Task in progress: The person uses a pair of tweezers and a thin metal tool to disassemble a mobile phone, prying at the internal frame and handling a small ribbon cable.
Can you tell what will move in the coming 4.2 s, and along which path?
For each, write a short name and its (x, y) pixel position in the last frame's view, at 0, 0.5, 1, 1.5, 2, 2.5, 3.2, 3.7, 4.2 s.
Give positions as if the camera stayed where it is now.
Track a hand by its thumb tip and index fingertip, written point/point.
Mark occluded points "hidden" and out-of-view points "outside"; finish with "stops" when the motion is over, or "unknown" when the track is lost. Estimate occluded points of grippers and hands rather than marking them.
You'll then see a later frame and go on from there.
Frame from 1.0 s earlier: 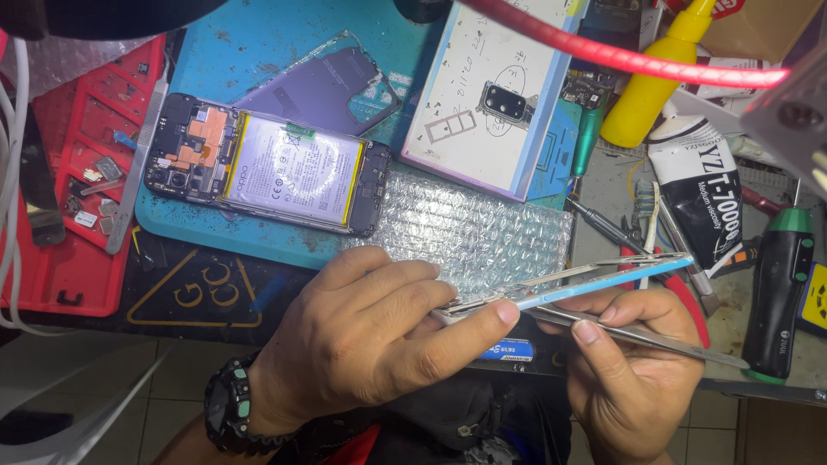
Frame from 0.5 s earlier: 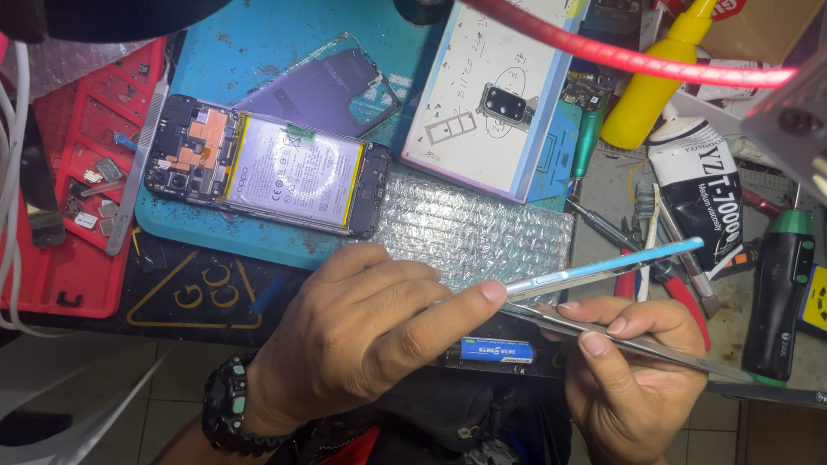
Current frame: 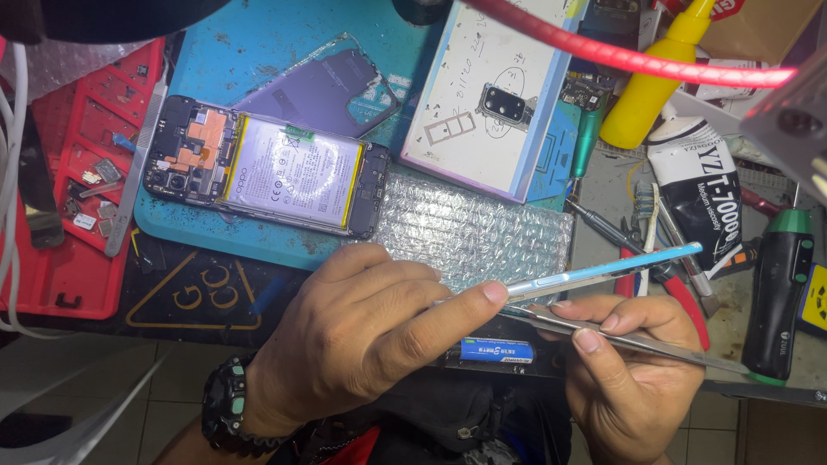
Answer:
light blue phone frame: (571, 279) (570, 280) (570, 280) (572, 281) (570, 285) (573, 285) (574, 285) (577, 322) (578, 329)
metal tweezers: (628, 342) (628, 342) (629, 339) (629, 339) (629, 340) (628, 344) (630, 344) (638, 356) (642, 357)
left hand: (465, 316)/(497, 283) (463, 316)/(496, 284) (465, 314)/(496, 280) (461, 312)/(496, 285) (469, 321)/(498, 291) (468, 324)/(502, 295) (471, 324)/(500, 295) (472, 340)/(510, 349) (479, 358)/(514, 365)
right hand: (586, 332)/(606, 332) (586, 333)/(605, 332) (591, 331)/(612, 336) (593, 330)/(612, 329) (592, 333)/(611, 334) (586, 336)/(607, 338) (592, 336)/(613, 341) (607, 355)/(623, 348) (606, 349)/(622, 338)

